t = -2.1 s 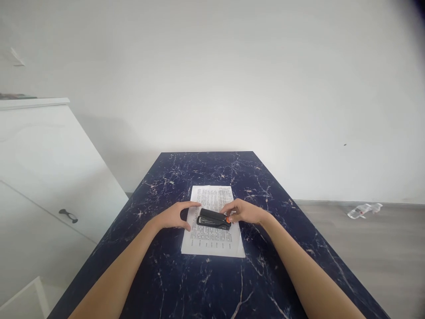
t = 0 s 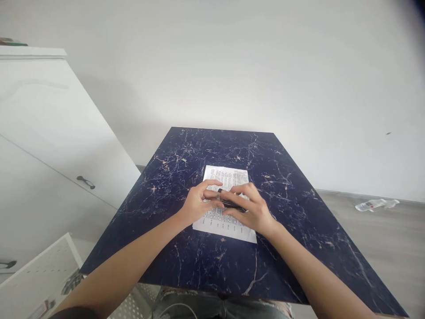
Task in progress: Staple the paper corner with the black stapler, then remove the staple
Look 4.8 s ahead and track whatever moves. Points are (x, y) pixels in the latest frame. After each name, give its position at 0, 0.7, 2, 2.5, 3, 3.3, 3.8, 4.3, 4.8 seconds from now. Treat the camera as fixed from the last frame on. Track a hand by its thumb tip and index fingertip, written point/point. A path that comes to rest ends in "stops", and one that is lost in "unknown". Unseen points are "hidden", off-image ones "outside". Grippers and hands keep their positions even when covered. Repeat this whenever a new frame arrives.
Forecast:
small metal staple strip: (219, 191) (267, 178) (270, 174) (272, 170) (272, 172) (270, 168) (267, 170) (268, 169) (270, 167)
left hand: (224, 204)/(222, 187) (183, 170)/(183, 164) (185, 171)/(188, 165) (186, 171)/(188, 163) (185, 174)/(184, 170) (179, 180)/(179, 177) (171, 186)/(171, 185) (169, 192)/(167, 189) (198, 181)/(199, 180)
right hand: (225, 208)/(223, 192) (267, 177)/(269, 177) (278, 173)/(272, 173) (278, 174)/(273, 171) (279, 175)/(273, 173) (276, 176)/(270, 171) (270, 178)/(264, 172) (250, 181)/(244, 178) (227, 202)/(220, 191)

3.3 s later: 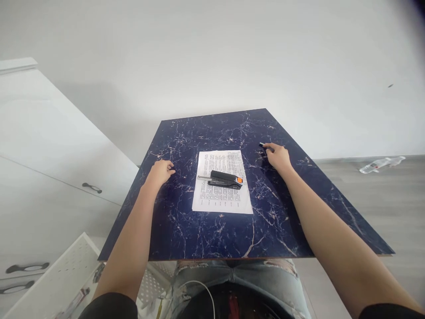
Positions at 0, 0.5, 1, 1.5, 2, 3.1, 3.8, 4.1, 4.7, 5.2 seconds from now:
black stapler with orange button: (225, 180) (225, 180) (225, 180) (221, 178) (222, 180) (222, 179) (220, 180) (241, 164) (261, 163) (260, 164)
small metal staple strip: hidden hidden hidden (188, 164) (202, 177) hidden hidden hidden hidden hidden
left hand: (175, 171)/(174, 168) (169, 178)/(168, 176) (166, 183)/(165, 181) (190, 168)/(191, 166) (207, 180)/(207, 178) (197, 180)/(204, 177) (207, 176)/(210, 173) (202, 173)/(196, 169) (196, 171)/(201, 167) (209, 172)/(210, 167)
right hand: (268, 151)/(263, 147) (263, 153)/(257, 149) (239, 158)/(234, 157) (220, 182)/(211, 173) (221, 182)/(212, 173) (224, 185)/(221, 178) (219, 186)/(220, 178) (239, 167)/(236, 163) (259, 164)/(254, 161) (255, 152)/(257, 163)

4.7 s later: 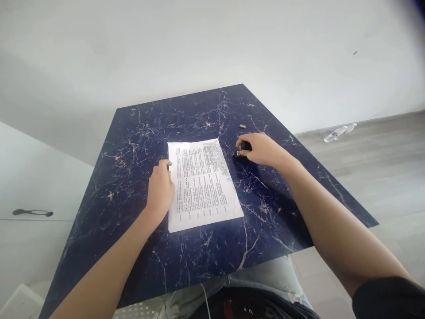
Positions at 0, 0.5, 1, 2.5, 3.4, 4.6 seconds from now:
black stapler with orange button: (244, 150) (244, 150) (234, 153) (223, 163) (217, 164) (280, 184)
printed white paper sheets: (201, 182) (202, 177) (194, 166) (196, 170) (200, 180) (266, 168)
left hand: (167, 173)/(174, 166) (184, 172)/(186, 165) (179, 168)/(176, 154) (180, 168)/(179, 156) (183, 175)/(182, 166) (149, 161)/(155, 157)
right hand: (243, 152)/(237, 149) (238, 138)/(241, 150) (230, 141)/(244, 156) (220, 151)/(226, 162) (213, 166)/(217, 164) (265, 136)/(258, 125)

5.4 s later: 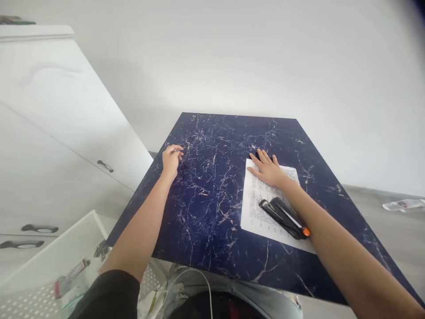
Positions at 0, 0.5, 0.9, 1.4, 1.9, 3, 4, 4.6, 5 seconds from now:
black stapler with orange button: (284, 218) (198, 201) (191, 203) (233, 201) (237, 201) (241, 192) (257, 169) (255, 188) (242, 201)
printed white paper sheets: (274, 203) (196, 191) (190, 191) (229, 188) (236, 191) stops
small metal staple strip: (175, 152) (138, 153) (140, 152) (151, 151) hidden hidden hidden hidden hidden
left hand: (180, 153)/(182, 150) (142, 152)/(138, 151) (145, 153)/(141, 151) (158, 152)/(155, 149) (216, 162)/(219, 160) (216, 155)/(230, 159) (224, 158)/(233, 160) (214, 153)/(217, 152) (238, 185)/(239, 181)
right hand: (250, 167)/(252, 154) (175, 161)/(184, 150) (180, 172)/(181, 162) (220, 181)/(215, 167) (244, 205)/(234, 185) (260, 200)/(246, 189) (255, 186)/(244, 180) (257, 195)/(249, 182) (247, 195)/(244, 179)

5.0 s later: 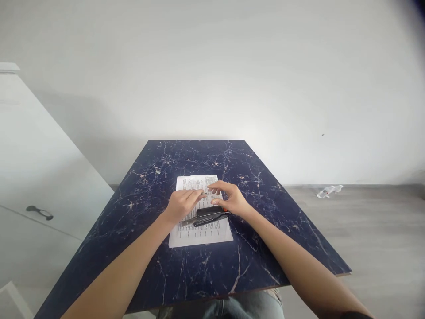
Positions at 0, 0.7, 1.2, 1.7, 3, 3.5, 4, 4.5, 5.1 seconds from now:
black stapler with orange button: (211, 214) (211, 214) (211, 214) (211, 214) (218, 202) stops
small metal staple strip: (205, 192) (242, 178) (248, 175) stops
left hand: (203, 199)/(204, 195) (166, 178)/(164, 174) (161, 180)/(160, 174) (162, 180)/(164, 178) (207, 206)/(209, 201) (207, 208)/(208, 201) (208, 208)/(207, 202) (207, 208)/(207, 202) (202, 209)/(207, 199)
right hand: (210, 206)/(206, 192) (241, 177)/(243, 178) (251, 173)/(247, 173) (248, 172)/(244, 172) (219, 206)/(218, 203) stops

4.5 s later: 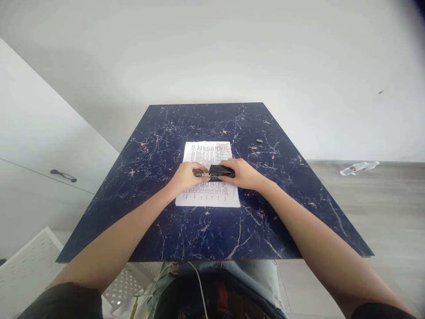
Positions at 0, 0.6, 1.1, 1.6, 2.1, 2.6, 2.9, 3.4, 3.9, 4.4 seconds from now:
black stapler with orange button: (221, 173) (221, 173) (214, 179) (212, 182) (211, 181) (210, 181) (216, 176) (247, 153) (237, 159) (240, 160)
left hand: (209, 179)/(209, 173) (202, 180)/(208, 169) (202, 178)/(210, 170) (203, 181)/(204, 176) (192, 156)/(192, 157) (190, 159)/(191, 153) (186, 159)/(196, 157) (190, 157)/(193, 152) stops
right hand: (222, 177)/(223, 175) (221, 177)/(222, 174) (215, 184)/(215, 179) (211, 186)/(209, 179) (209, 187)/(204, 175) (209, 186)/(202, 173) (216, 177)/(208, 166) (246, 153)/(241, 143) (231, 163)/(225, 152) (243, 159)/(238, 156)

